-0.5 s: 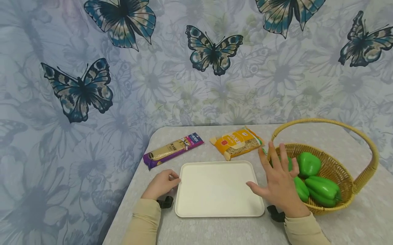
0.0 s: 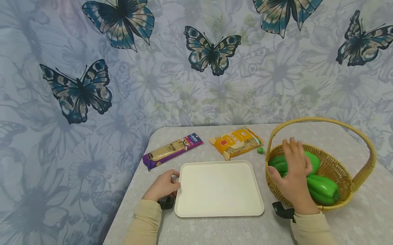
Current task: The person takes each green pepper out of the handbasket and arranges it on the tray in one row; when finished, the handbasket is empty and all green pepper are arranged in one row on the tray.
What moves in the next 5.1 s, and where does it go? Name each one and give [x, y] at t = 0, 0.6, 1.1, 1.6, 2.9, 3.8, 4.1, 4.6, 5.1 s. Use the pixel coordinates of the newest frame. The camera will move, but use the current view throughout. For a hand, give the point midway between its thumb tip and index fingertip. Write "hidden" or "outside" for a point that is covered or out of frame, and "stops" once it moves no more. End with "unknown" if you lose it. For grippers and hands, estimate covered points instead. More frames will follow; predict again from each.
right hand: [272, 153] [294, 126] [286, 136] [273, 153] [269, 156] [266, 158] [271, 155] stops

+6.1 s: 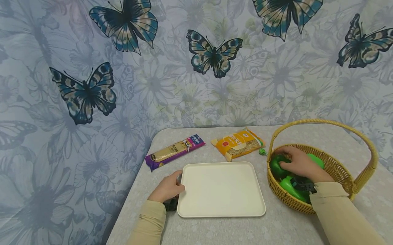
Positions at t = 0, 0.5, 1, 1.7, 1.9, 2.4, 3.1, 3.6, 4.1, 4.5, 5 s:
dark green bell pepper: [280, 165] [280, 166] [281, 164] [281, 164] [282, 163] [283, 157] [282, 163] [235, 171] [206, 168] [194, 167] [191, 168]
right hand: [272, 157] [268, 161] [270, 159] [272, 161] [272, 159] [273, 153] [269, 159] [225, 168] [195, 165] [183, 164] [181, 166]

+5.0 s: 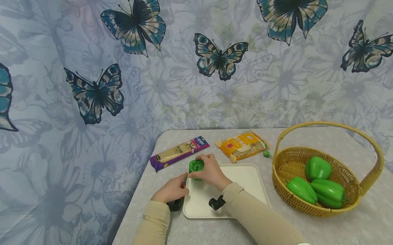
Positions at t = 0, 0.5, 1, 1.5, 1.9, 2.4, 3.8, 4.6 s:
green bell pepper: [318, 168] [318, 168] [318, 168] [318, 168] [318, 168] [318, 168] [305, 167] [305, 168]
right hand: [187, 167] [186, 168] [185, 167] [198, 161] [253, 146] [332, 137] [298, 156] [296, 157]

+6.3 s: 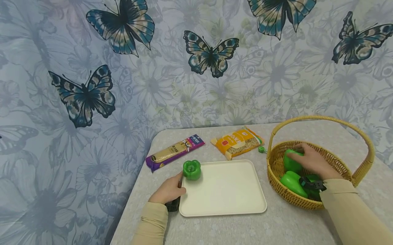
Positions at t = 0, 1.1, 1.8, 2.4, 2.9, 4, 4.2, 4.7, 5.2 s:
green bell pepper: [294, 161] [293, 159] [290, 159] [290, 158] [289, 157] [289, 157] [288, 156] [287, 150] [285, 155]
right hand: [285, 150] [283, 151] [281, 153] [279, 152] [283, 151] [280, 151] [279, 150] [281, 145] [277, 150]

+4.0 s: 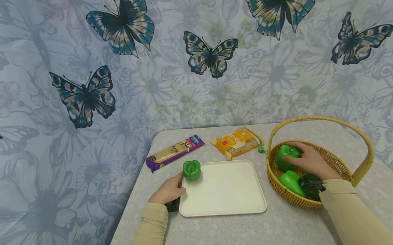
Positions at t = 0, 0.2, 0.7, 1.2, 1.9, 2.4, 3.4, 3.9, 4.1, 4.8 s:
green bell pepper: [289, 157] [288, 156] [287, 150] [285, 155] [238, 175] [218, 168] [210, 168] stops
right hand: [280, 151] [279, 150] [281, 145] [276, 150] [229, 170] [208, 164] [200, 165] [200, 165] [201, 164] [207, 163]

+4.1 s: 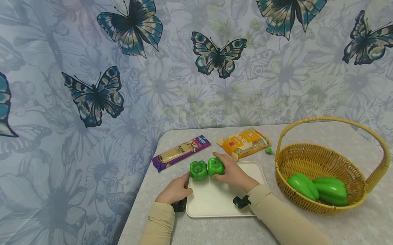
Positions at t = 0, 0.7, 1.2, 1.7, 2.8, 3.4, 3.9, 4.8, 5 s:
green bell pepper: [303, 186] [303, 186] [303, 186] [303, 186] [299, 185] [296, 178] [296, 175] [296, 169] [296, 166]
right hand: [208, 165] [214, 164] [259, 162] [285, 151] [279, 172] [281, 161] [283, 159] [285, 154] [286, 154]

